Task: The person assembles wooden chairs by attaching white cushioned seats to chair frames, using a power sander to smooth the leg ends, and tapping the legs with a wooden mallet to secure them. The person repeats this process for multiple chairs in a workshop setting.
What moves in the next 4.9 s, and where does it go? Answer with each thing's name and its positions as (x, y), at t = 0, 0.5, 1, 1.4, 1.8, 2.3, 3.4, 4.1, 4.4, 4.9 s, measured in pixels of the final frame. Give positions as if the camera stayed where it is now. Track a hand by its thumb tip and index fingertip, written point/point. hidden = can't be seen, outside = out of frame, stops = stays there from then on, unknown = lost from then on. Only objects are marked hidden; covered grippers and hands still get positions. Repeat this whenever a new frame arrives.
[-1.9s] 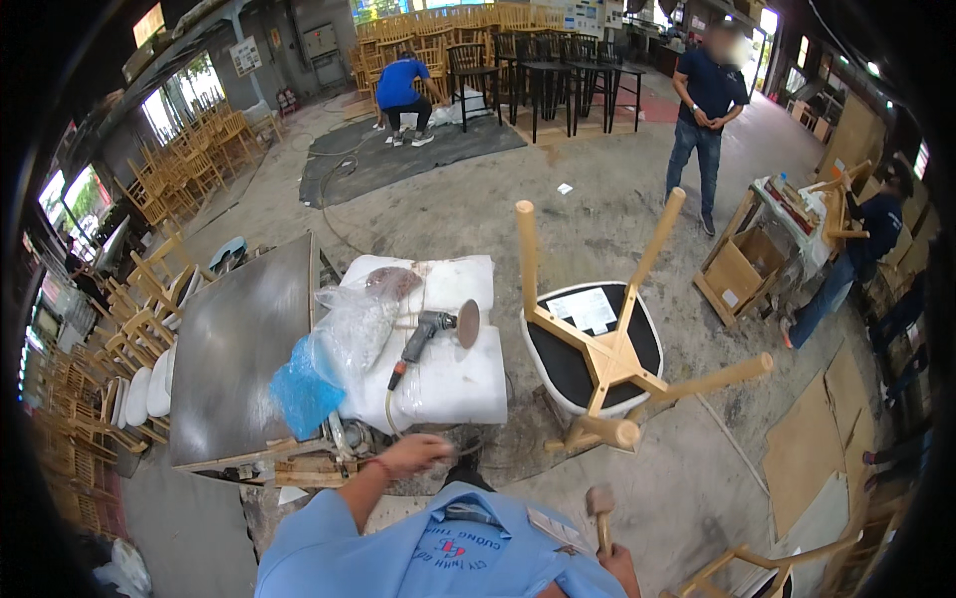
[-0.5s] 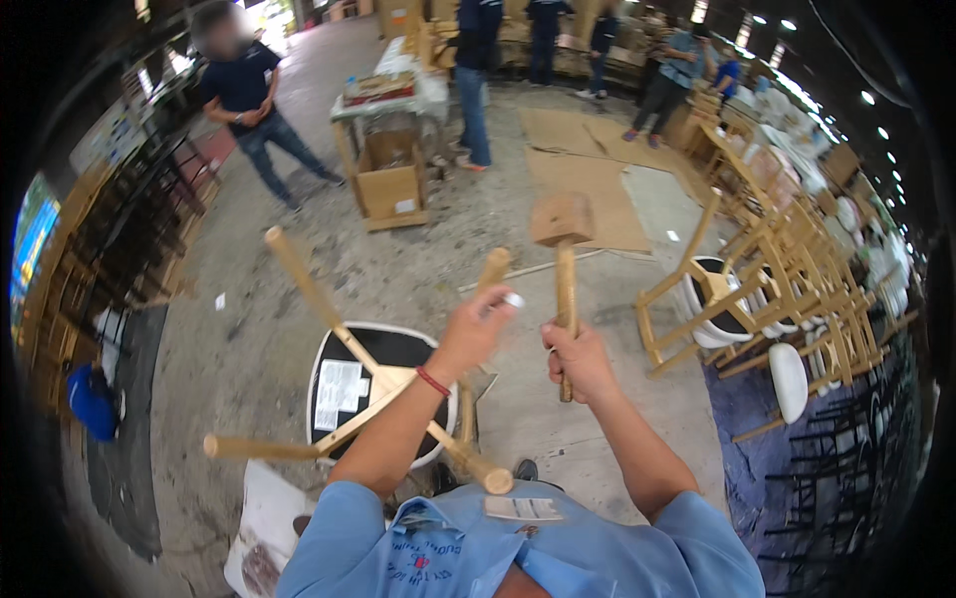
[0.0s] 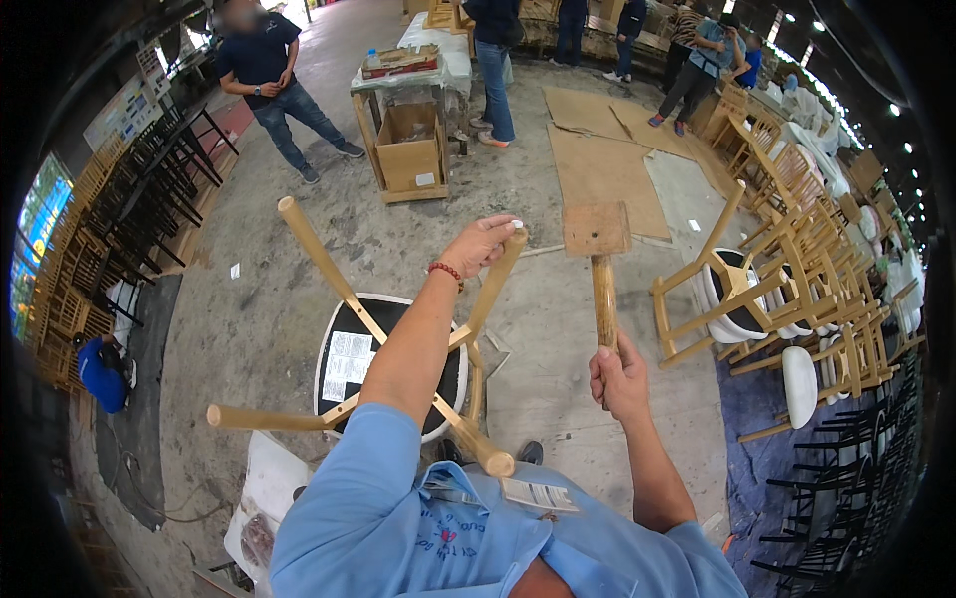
wooden mallet: (600, 271) (587, 265) (565, 234) (565, 216) (580, 213) (644, 166) (350, 204) (343, 199) (316, 190) (304, 178)
small white chair leg glide: hidden hidden hidden hidden hidden hidden (336, 275) (286, 196) stops
left hand: (516, 226)/(522, 221) (517, 227)/(523, 223) (518, 229)/(524, 223) (515, 228)/(520, 221) (509, 242)/(514, 241) (479, 291)/(486, 301) (352, 280)/(356, 270) (293, 195)/(305, 190) stops
right hand: (603, 346)/(599, 327) (601, 335)/(598, 316) (606, 278)/(607, 253) (609, 258)/(611, 236) (622, 265)/(627, 241) (599, 274)/(611, 277) (353, 271)/(368, 273) (368, 255)/(380, 263) (344, 222)/(351, 213) (338, 200)/(344, 182)

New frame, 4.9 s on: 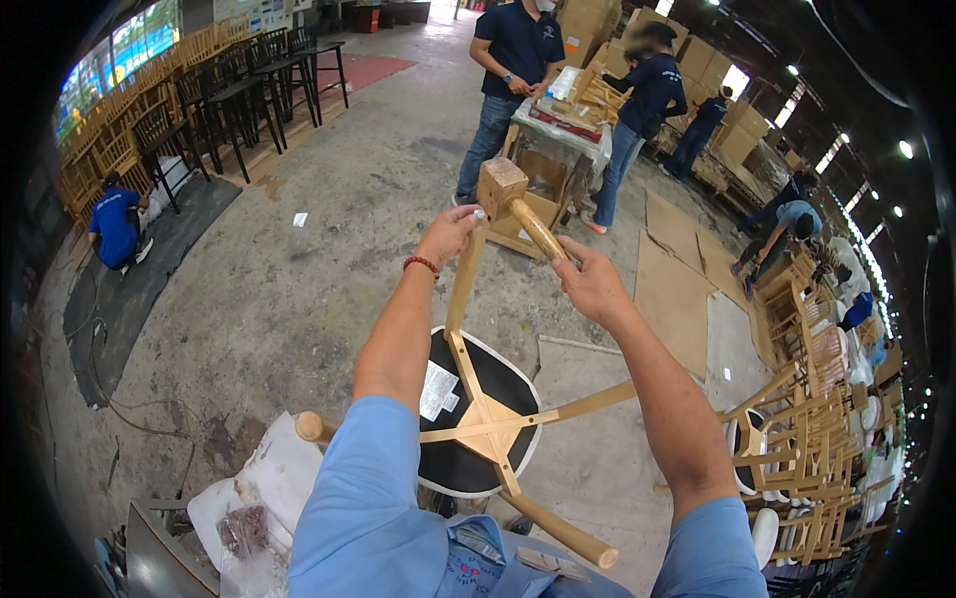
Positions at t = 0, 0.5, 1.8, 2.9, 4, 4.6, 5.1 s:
wooden mallet: (523, 214) (522, 214) (539, 294) (556, 420) (441, 428) (343, 426) (413, 427)
left hand: (479, 214)/(482, 209) (478, 217)/(481, 212) (475, 242)/(467, 230) (569, 509)/(562, 502) (300, 396)/(309, 375) (304, 405)/(306, 379) (353, 423)/(328, 393)
right hand: (556, 263)/(559, 244) (558, 255)/(556, 236) (578, 347)/(579, 323) (569, 504)/(572, 492) (502, 493)/(489, 476) (422, 457)/(404, 413) (476, 464)/(468, 427)

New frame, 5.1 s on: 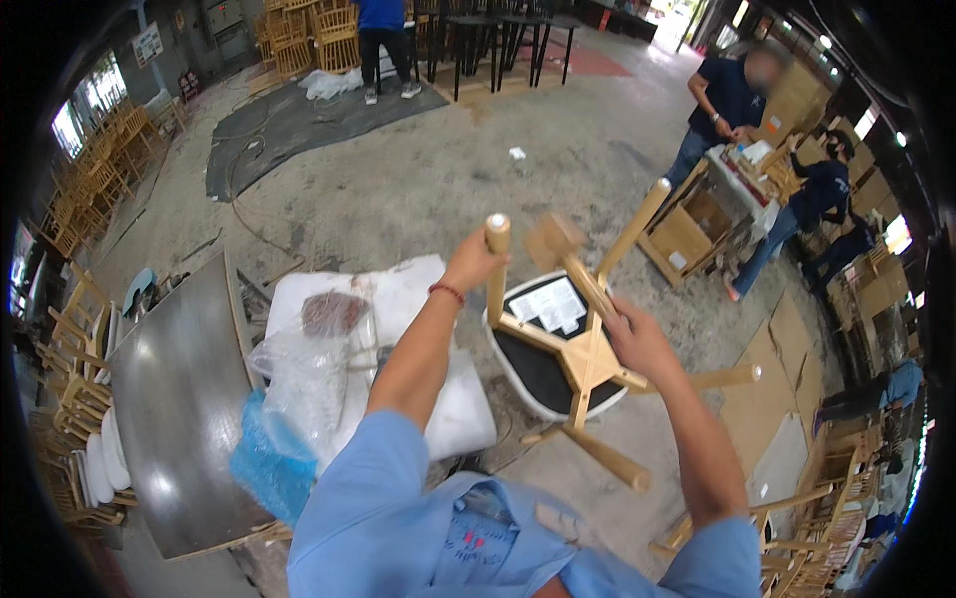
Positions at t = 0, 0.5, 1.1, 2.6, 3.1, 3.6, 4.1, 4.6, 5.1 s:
wooden mallet: (575, 268) (737, 484) outside (666, 535) (669, 529) (678, 515) (743, 515) (608, 541) (382, 382)
left hand: (513, 262)/(503, 235) (538, 422)/(539, 425) outside (649, 460)/(656, 454) (649, 459)/(656, 456) (649, 460)/(652, 451) (634, 474)/(641, 451) (554, 504)/(547, 487) (389, 401)/(384, 396)
right hand: (606, 317)/(610, 293) (683, 511)/(677, 517) outside (621, 579)/(616, 570) (625, 579)/(620, 577) (668, 571)/(691, 545) (713, 590)/(716, 570) (599, 584)/(608, 569) (523, 529)/(528, 507)

